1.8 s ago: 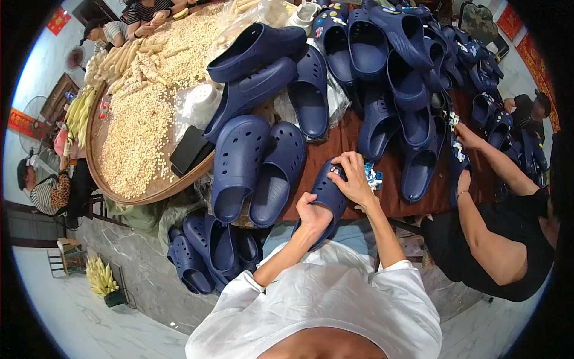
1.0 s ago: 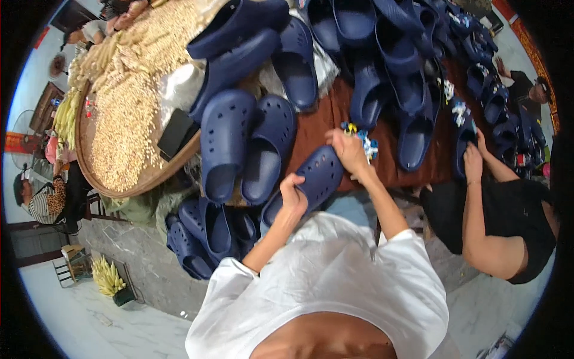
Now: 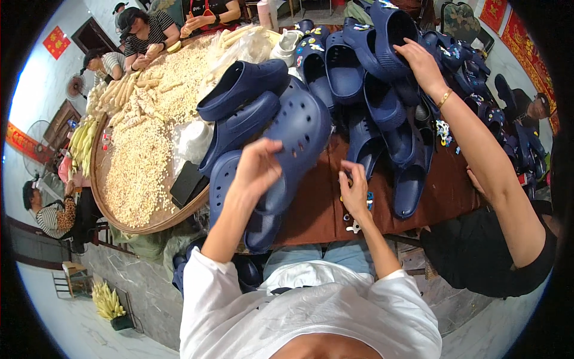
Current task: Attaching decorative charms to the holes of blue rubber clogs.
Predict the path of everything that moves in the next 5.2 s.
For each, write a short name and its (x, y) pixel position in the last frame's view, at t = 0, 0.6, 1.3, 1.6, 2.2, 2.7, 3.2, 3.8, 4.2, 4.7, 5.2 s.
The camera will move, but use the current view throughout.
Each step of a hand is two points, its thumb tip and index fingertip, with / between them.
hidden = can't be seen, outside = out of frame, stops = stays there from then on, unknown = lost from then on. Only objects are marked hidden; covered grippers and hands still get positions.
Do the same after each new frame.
navy blue rubber clog: (291, 144) (281, 120) (277, 122) (274, 119) (290, 97) (299, 72) (318, 148) stops
navy blue rubber clog: (314, 70) (314, 66) (304, 72) (310, 61) (348, 167) (333, 190) (332, 200) (313, 229) stops
white cartoon charm: hidden hidden hidden hidden (346, 171) (346, 171) (346, 171) (346, 171) (346, 171) (321, 208) (340, 199)
white and blue cartoon charm: (354, 227) (354, 227) (354, 227) (354, 227) (354, 227) (354, 227) (354, 227) (354, 226) (349, 216) hidden hidden
left hand: (275, 144)/(288, 136) (279, 119)/(286, 109) (281, 124)/(283, 114) (269, 120)/(274, 111) (288, 84)/(294, 76) (322, 67)/(323, 67) (337, 199)/(324, 169) (302, 242)/(304, 214) (305, 240)/(304, 215) (313, 233)/(319, 210) (309, 233)/(318, 212)
right hand: (343, 174)/(344, 164) (325, 99)/(328, 112) (318, 89)/(309, 94) (328, 81)/(315, 87) (358, 220)/(347, 214) (344, 243)/(340, 238) (327, 254)/(325, 248) (350, 239)/(357, 227) (353, 220)/(355, 212) (326, 205)/(340, 202) (357, 198)/(358, 197)

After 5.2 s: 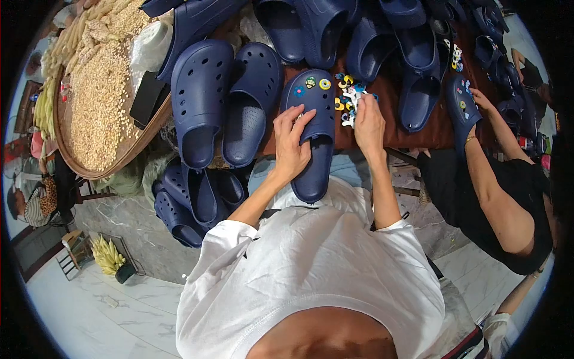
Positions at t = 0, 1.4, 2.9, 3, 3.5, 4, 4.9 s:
round yellow charm: (325, 84) (345, 95) hidden hidden hidden hidden hidden
right hand: (360, 100)/(361, 99) (337, 91)/(345, 89) (282, 130)/(283, 120) (280, 131)/(280, 120) (279, 136)/(279, 126) (296, 143)/(290, 129) (333, 90)/(334, 77)

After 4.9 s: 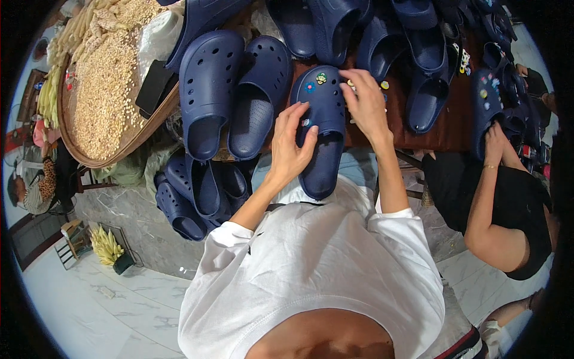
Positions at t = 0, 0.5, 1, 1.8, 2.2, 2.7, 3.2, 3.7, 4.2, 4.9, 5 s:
green cartoon charm: (321, 78) (322, 78) (350, 89) hidden hidden hidden hidden hidden hidden hidden hidden
blue flower charm: (309, 88) (309, 88) (309, 88) (310, 88) (325, 87) hidden hidden hidden hidden hidden hidden
left hand: (312, 128)/(306, 105) (323, 133)/(312, 106) (319, 131)/(313, 107) (311, 131)/(301, 105) (318, 133)/(303, 105) (308, 138)/(298, 117) (310, 142)/(308, 123) (311, 143)/(309, 124) (312, 142)/(309, 124) (308, 130)/(308, 121) (308, 131)/(307, 122)
right hand: (343, 87)/(345, 73) (316, 86)/(323, 71) (340, 90)/(350, 87) (308, 95)/(312, 80) (316, 93)/(323, 85) (338, 95)/(344, 87) (303, 110)/(311, 97) (307, 108)/(307, 100) (317, 98)/(323, 96) (335, 118)/(341, 116) (335, 118)/(341, 116)

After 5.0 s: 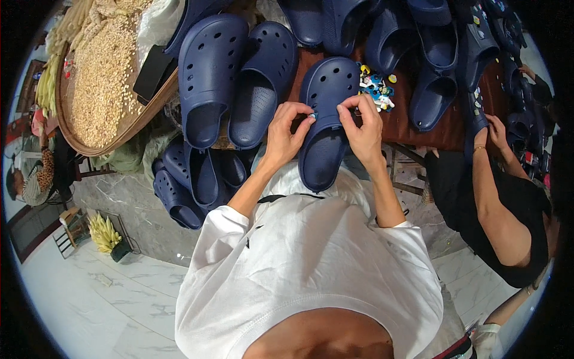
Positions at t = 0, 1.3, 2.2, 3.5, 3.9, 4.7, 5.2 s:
navy blue rubber clog: (344, 22) (344, 22) (344, 22) (337, 63) (326, 98) (319, 102) (319, 102)
navy blue rubber clog: (326, 121) (333, 121) outside outside stops
left hand: (311, 120)/(311, 112) (321, 139)/(312, 104) (261, 12)/outside (316, 100)/(300, 68) (301, 125)/(298, 98) (292, 130)/(288, 106) (297, 131)/(288, 106)
right hand: (340, 108)/(346, 107) (392, 90)/(395, 85) (329, 68)/(343, 52) (318, 132)/(323, 124) (331, 146)/(333, 137) (390, 71)/(404, 72) (369, 81)/(368, 71)

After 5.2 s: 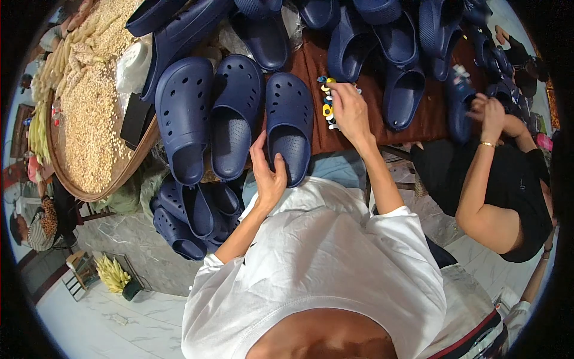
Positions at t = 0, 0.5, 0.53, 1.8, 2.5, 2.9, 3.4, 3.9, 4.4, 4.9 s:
navy blue rubber clog: (289, 126) (291, 126) (290, 126) (291, 124) (286, 135) (283, 137) stops
white and blue cartoon charm: hidden hidden hidden (334, 130) (334, 130) (334, 130) (333, 132) (303, 131) (301, 139) (299, 137)
left hand: (277, 156)/(264, 133) (290, 163)/(292, 145) (290, 164)/(293, 146) (296, 127)/(297, 118) (290, 137)/(297, 132) (285, 130)/(293, 127) (286, 130)/(296, 130) (291, 133)/(301, 132) (297, 146)/(298, 138) (300, 148)/(298, 138)
right hand: (338, 94)/(335, 83) (319, 90)/(319, 77) (319, 91)/(319, 78) (356, 114)/(357, 106) (341, 123)/(339, 114) (341, 132)/(337, 120) (333, 136)/(338, 127) (312, 140)/(311, 128) (304, 141)/(307, 134) (302, 139)/(306, 135)

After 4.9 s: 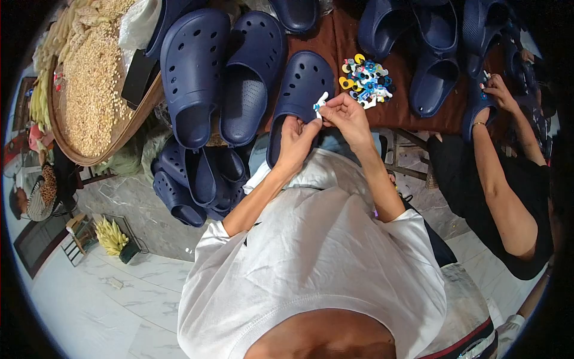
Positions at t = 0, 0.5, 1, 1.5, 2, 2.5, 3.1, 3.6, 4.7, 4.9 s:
yellow heart charm: (346, 83) (346, 83) (346, 83) (346, 83) (346, 83) (346, 79) (326, 85) (326, 93) (324, 101) (323, 102)
left hand: (318, 118)/(317, 107) (326, 109)/(320, 102) (321, 108)/(316, 102) (301, 110)/(311, 118) (297, 99)/(307, 93) (305, 99)/(311, 87) (307, 106)/(313, 95) (303, 111)/(313, 100) (309, 124)/(316, 112) (307, 121)/(314, 106)
right hand: (321, 109)/(325, 105) (330, 111)/(326, 106) (332, 112)/(331, 97) (325, 113)/(324, 101) (350, 95)/(350, 84) (348, 85)/(351, 76) (335, 82)/(331, 79) (328, 96)/(330, 88) (325, 103)/(332, 80) (328, 99)/(333, 79)

